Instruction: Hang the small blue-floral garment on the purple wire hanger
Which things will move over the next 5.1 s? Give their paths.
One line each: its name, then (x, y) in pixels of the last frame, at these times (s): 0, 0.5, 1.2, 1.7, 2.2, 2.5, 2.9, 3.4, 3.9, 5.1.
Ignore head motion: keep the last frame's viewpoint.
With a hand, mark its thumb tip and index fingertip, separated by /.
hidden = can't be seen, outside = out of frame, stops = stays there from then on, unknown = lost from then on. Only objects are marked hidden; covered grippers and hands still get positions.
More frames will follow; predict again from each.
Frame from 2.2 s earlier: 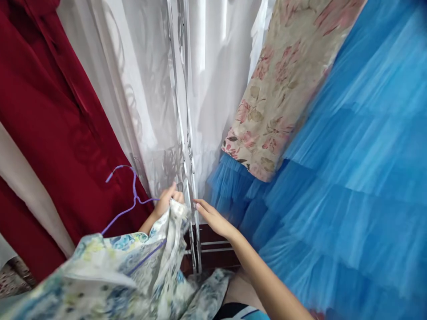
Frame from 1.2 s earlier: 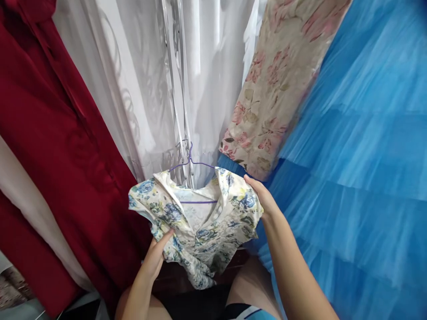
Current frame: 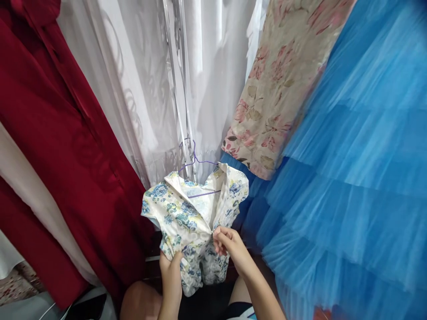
small blue-floral garment: (197, 227) (201, 221) (197, 220) (203, 217) (201, 205) (213, 221) (233, 210) (240, 260) (198, 250) (201, 220)
left hand: (181, 252)/(170, 238) (208, 239)/(207, 238) (216, 253)/(219, 257) (197, 183)/(200, 184) (143, 188)/(147, 190) (170, 212)/(171, 214) (225, 224)/(232, 225) (229, 249)/(227, 251) (150, 223)/(143, 222) (163, 179)/(162, 174)
right hand: (213, 233)/(216, 243) (207, 233)/(210, 241) (205, 175)/(206, 180) (202, 187)/(206, 192) (201, 212)/(205, 216) (226, 221)/(229, 228) (214, 241)/(210, 232) (242, 233)/(238, 234) (218, 232)/(212, 236) (233, 183)/(237, 187)

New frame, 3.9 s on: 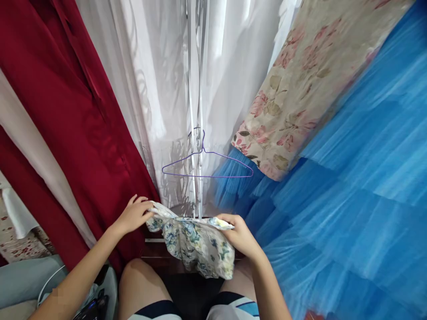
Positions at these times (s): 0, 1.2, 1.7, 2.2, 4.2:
small blue-floral garment: (197, 242) (202, 213) (210, 216) (203, 218) (187, 222)
left hand: (152, 209)/(145, 208) (168, 168)/(168, 163) (165, 176)/(165, 176) (157, 183)/(159, 180) (181, 236)/(187, 232)
right hand: (218, 227)/(212, 230) (241, 180)/(244, 185) (234, 158)/(234, 175) (244, 177)/(236, 175) (208, 231)/(207, 235)

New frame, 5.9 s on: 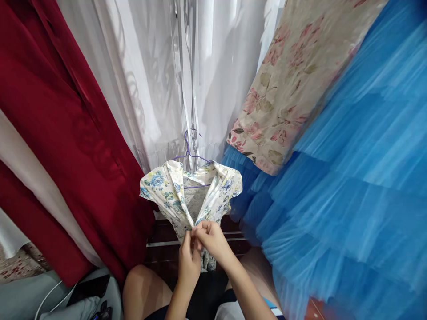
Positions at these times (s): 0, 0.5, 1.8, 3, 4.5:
small blue-floral garment: (192, 212) (193, 208) (208, 208) (205, 255) (197, 222)
left hand: (199, 241)/(199, 235) (205, 244)/(207, 242) (163, 209)/(163, 209) (182, 223)/(184, 221) (152, 198)/(150, 199)
right hand: (195, 229)/(197, 237) (190, 175)/(190, 181) (200, 219)/(199, 226) (217, 224)/(215, 232) (222, 179)/(222, 180)

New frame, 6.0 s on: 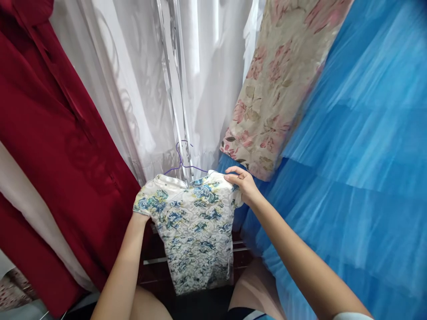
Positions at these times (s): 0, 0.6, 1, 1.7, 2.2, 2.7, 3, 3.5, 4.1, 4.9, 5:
small blue-floral garment: (195, 229) (181, 242) (163, 263) (189, 217) (193, 223) (194, 224) (191, 224) (194, 228) (193, 226) (199, 220) (200, 221)
purple wire hanger: (183, 169) (149, 189) (173, 211) (188, 161) (185, 170) (188, 171) (185, 169) (195, 174) stops
left hand: (149, 187)/(156, 185) (152, 197)/(156, 196) unknown
right hand: (224, 178)/(226, 174) (193, 230)/(181, 213) (212, 224)/(205, 223) (234, 174)/(233, 182) (235, 181)/(233, 188) (233, 180)/(233, 188) (231, 178)/(231, 188) (248, 196)/(242, 197) (199, 232)/(202, 241) (199, 204)/(201, 215) (197, 191)/(198, 201)

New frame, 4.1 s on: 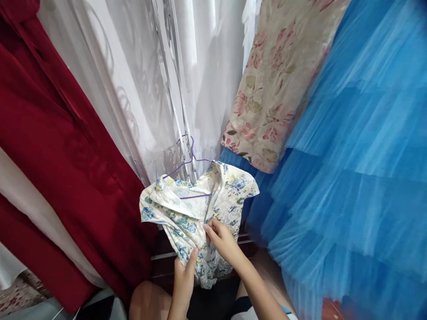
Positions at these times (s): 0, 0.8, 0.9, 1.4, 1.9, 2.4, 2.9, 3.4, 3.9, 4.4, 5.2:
small blue-floral garment: (198, 220) (204, 214) (205, 215) (203, 215) (205, 207) (221, 216) (229, 254) (219, 238) (185, 216) (194, 215) (212, 223)
left hand: (196, 248)/(193, 242) (220, 243)/(218, 231) (221, 246)/(221, 232) (192, 188)/(191, 175) (162, 172)/(162, 170) (182, 207)/(183, 211) (224, 218)/(226, 218) (187, 246)/(181, 254) (152, 186)/(150, 186) (173, 173)/(175, 172) (161, 182)/(163, 182)
right hand: (204, 226)/(208, 235) (203, 199)/(206, 209) (201, 185)/(202, 195) (202, 179)/(203, 185) (198, 191)/(202, 197) (228, 205)/(228, 211) unknown

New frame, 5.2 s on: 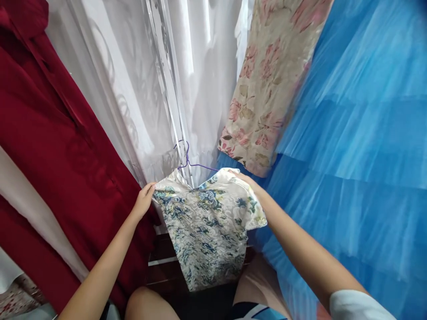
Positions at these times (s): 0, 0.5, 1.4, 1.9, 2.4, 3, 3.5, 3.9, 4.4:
small blue-floral garment: (207, 227) (199, 226) hidden hidden (183, 228) (179, 229) (185, 218) (188, 224) (181, 218)
purple wire hanger: (189, 167) (189, 167) hidden hidden (175, 174) stops
left hand: (157, 186)/(159, 186) (144, 198)/(147, 198) unknown

